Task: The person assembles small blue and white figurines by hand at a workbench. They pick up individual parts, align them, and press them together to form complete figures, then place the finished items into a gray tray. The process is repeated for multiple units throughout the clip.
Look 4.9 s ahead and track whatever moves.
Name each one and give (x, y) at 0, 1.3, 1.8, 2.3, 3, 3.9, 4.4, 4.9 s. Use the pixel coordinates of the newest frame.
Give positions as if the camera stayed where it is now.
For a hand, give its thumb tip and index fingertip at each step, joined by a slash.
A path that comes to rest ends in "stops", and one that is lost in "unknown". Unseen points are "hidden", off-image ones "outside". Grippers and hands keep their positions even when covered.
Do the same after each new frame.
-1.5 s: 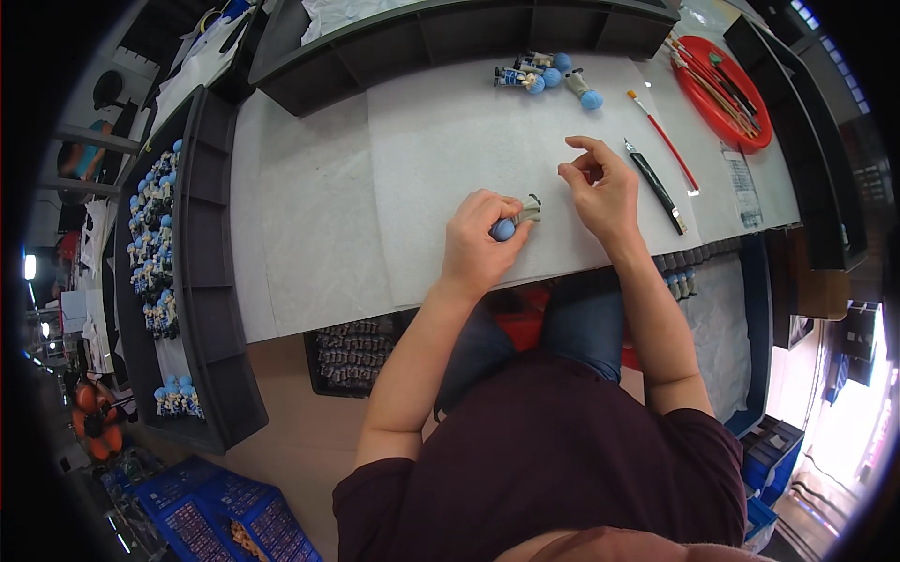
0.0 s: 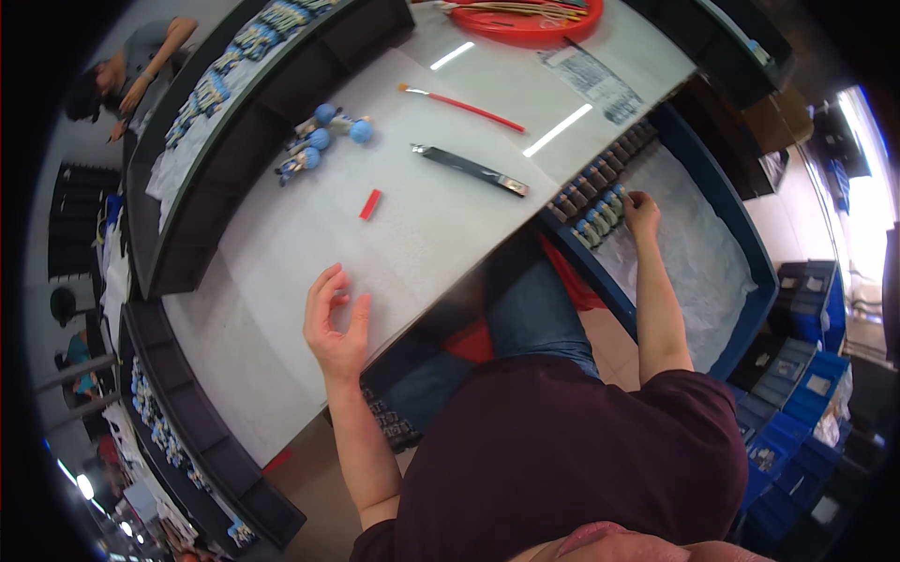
blue-haired figurine: (297, 164) (345, 253) (356, 274) (350, 273) (346, 275) (349, 273) stops
left hand: (363, 295)/(346, 273) (345, 289)/(324, 268) (308, 289)/(314, 268) (301, 294)/(306, 272) (296, 293)/(306, 271) (299, 294)/(304, 273) (302, 292)/(309, 270) (313, 299)/(297, 270)
right hand: (626, 196)/(633, 195) (343, 290)/(328, 245) (348, 301)/(331, 267) (352, 309)/(332, 268) (348, 308)/(330, 271) (348, 292)/(333, 268) (351, 299)/(333, 265) (355, 296)/(338, 250)

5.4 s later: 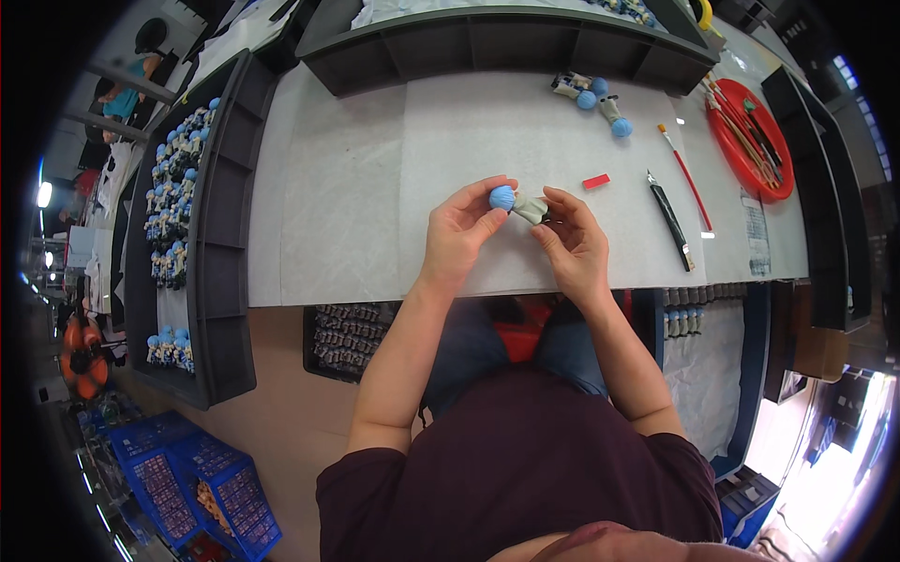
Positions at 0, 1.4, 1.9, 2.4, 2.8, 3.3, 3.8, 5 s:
blue-haired figurine: (519, 205) (536, 238) (543, 238) (547, 238) (550, 239) stops
small red block: (595, 181) (566, 218) (569, 221) (563, 220) (559, 221) (573, 222) (577, 223) (577, 231)
left hand: (503, 211)/(504, 179) (515, 229)/(534, 204) (514, 231)/(542, 204) (517, 232)/(544, 206) (520, 232)/(545, 207) (523, 233)/(546, 208) (532, 240)/(547, 216) (536, 246)/(546, 222)
right hand: (533, 229)/(547, 189) (566, 217)/(562, 202) (559, 223)/(565, 207) (557, 220)/(570, 210) (559, 219)/(573, 210) (568, 219)/(592, 208) (562, 231)/(581, 217) (563, 229)/(586, 221)

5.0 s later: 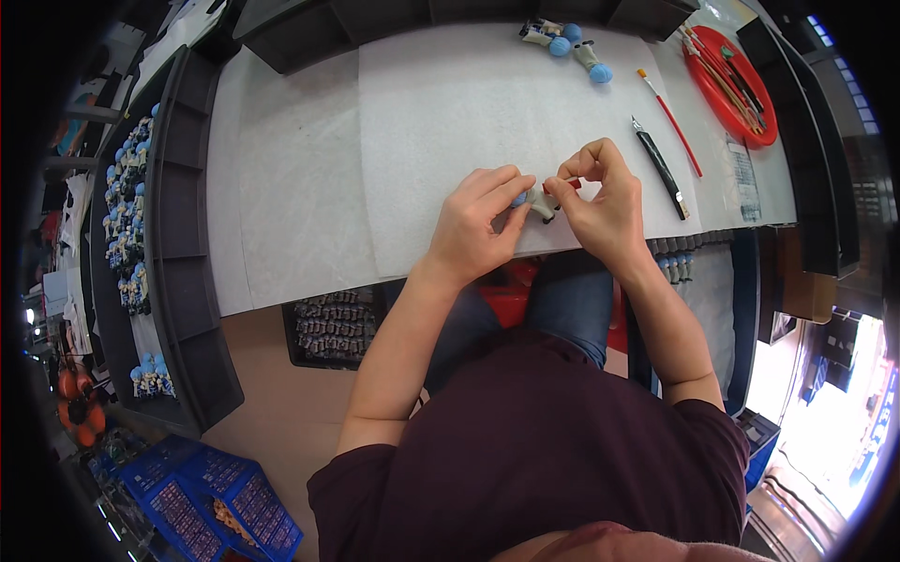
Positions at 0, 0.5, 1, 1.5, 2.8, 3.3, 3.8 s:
small red block: (565, 185) (572, 192) (563, 193) (569, 167) (553, 154) hidden hidden
right hand: (551, 184)/(576, 173) (554, 188)/(577, 177) (549, 187)/(571, 173) (562, 161)/(589, 152) (557, 167)/(567, 147) (548, 189)/(565, 164) (554, 188)/(572, 170)

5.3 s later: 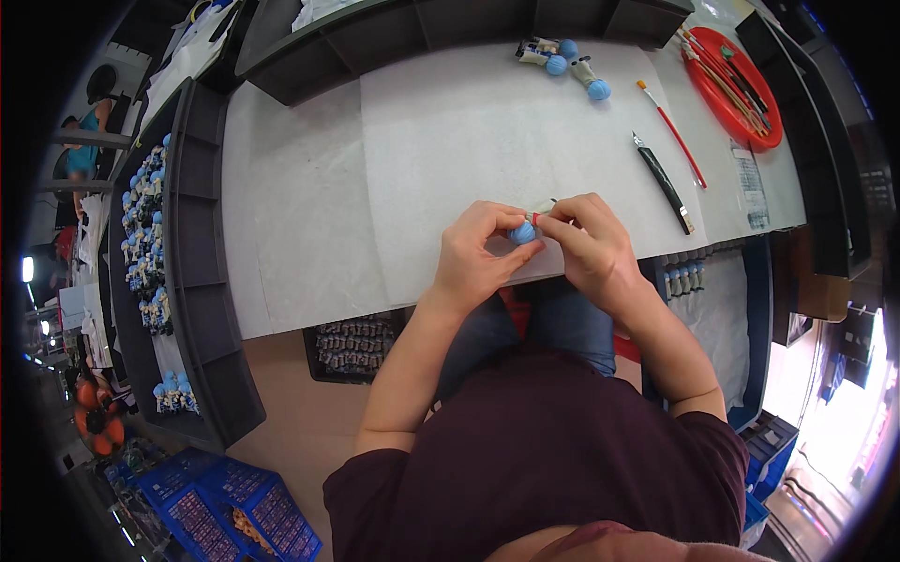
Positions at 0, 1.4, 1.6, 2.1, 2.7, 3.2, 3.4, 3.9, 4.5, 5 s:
blue-haired figurine: (529, 226) (529, 214) (524, 211) (670, 219) (695, 274) (699, 273) (710, 274) stops
blue-haired figurine: (589, 79) (589, 79) (589, 79) (589, 79) (589, 79) (589, 79) (589, 79) (591, 73) (501, 206) (503, 201)
small red block: (536, 219) (565, 156) (573, 156) stops
left hand: (534, 244)/(520, 225) (518, 228)/(508, 201) (515, 222)/(508, 195) (514, 242)/(510, 213) (515, 240)/(508, 215) (521, 244)/(515, 221) (528, 245)/(525, 225) (528, 230)/(528, 216) (479, 184)/(485, 166) (468, 177)/(482, 163)
right hand: (564, 230)/(549, 216) (585, 173)/(571, 152) (587, 217)/(566, 194) (694, 244)/(713, 229) (701, 276)/(701, 276) (708, 274)/(712, 279) (756, 247)/(765, 249) (589, 85)/(595, 56) (538, 213)/(527, 185) (540, 209)/(519, 195)

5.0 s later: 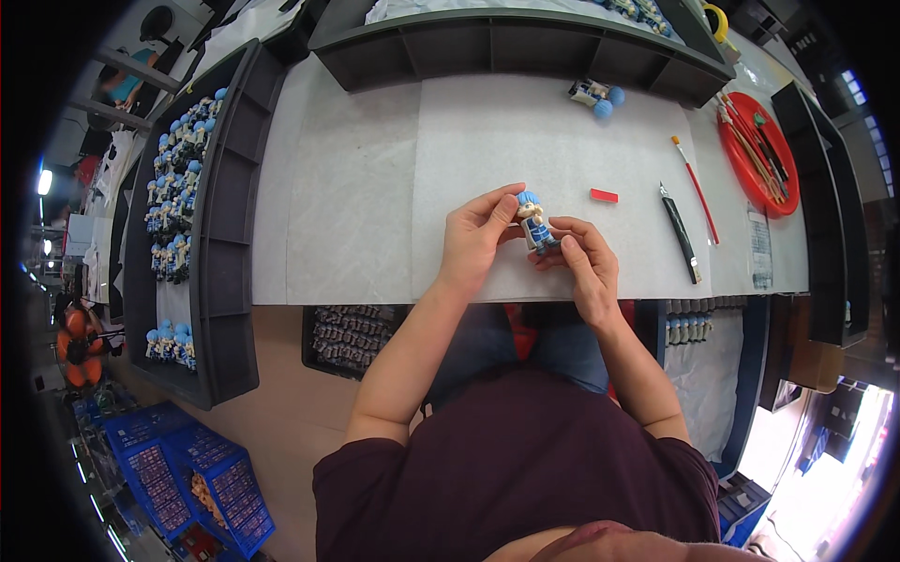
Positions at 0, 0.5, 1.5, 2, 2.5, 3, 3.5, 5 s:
left hand: (510, 195)/(523, 186) (513, 197)/(526, 189) (509, 194)/(525, 188) (509, 195)/(525, 188) (506, 193)/(523, 187) (507, 195)/(523, 188) (507, 196)/(523, 187) (516, 228)/(523, 195)
right hand: (568, 237)/(551, 221) (570, 236)/(552, 219) (560, 239)/(548, 218) (560, 241)/(549, 220) (560, 241)/(550, 217) (558, 243)/(549, 219) (551, 248)/(562, 215) (542, 248)/(553, 219)

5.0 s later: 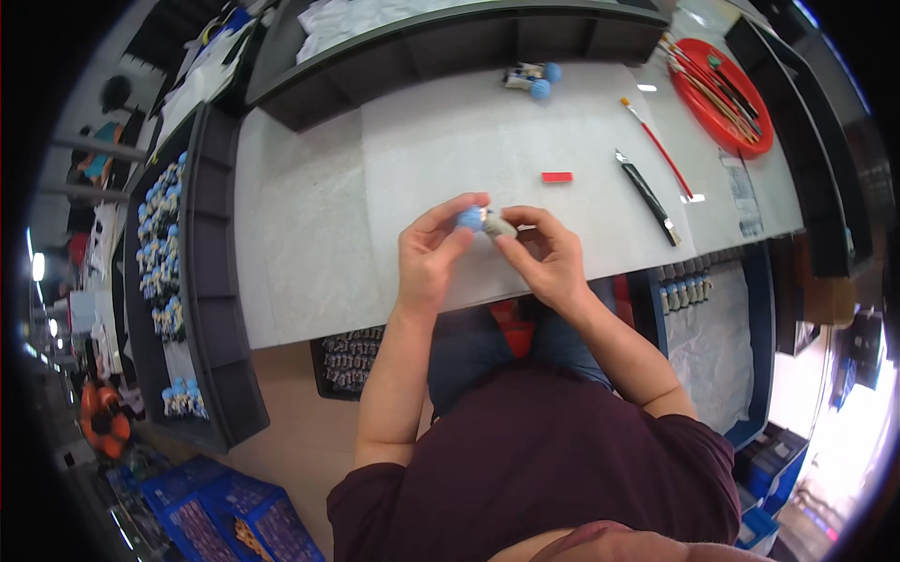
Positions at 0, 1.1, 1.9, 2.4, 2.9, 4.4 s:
blue-haired figurine: (487, 222) (702, 280) stops
blue-haired figurine: (529, 84) (529, 84) (524, 79) (489, 231) (484, 221) (487, 219)
left hand: (467, 232)/(467, 198) (469, 235)/(472, 208) (488, 227)/(497, 211) (464, 210)/(478, 194) (454, 202)/(466, 189) (463, 219)/(458, 180)
right hand: (499, 246)/(504, 214) (714, 282)/(718, 279) (528, 91)/(533, 65) (510, 216)/(501, 192) (515, 226)/(498, 220) (516, 233)/(515, 202)

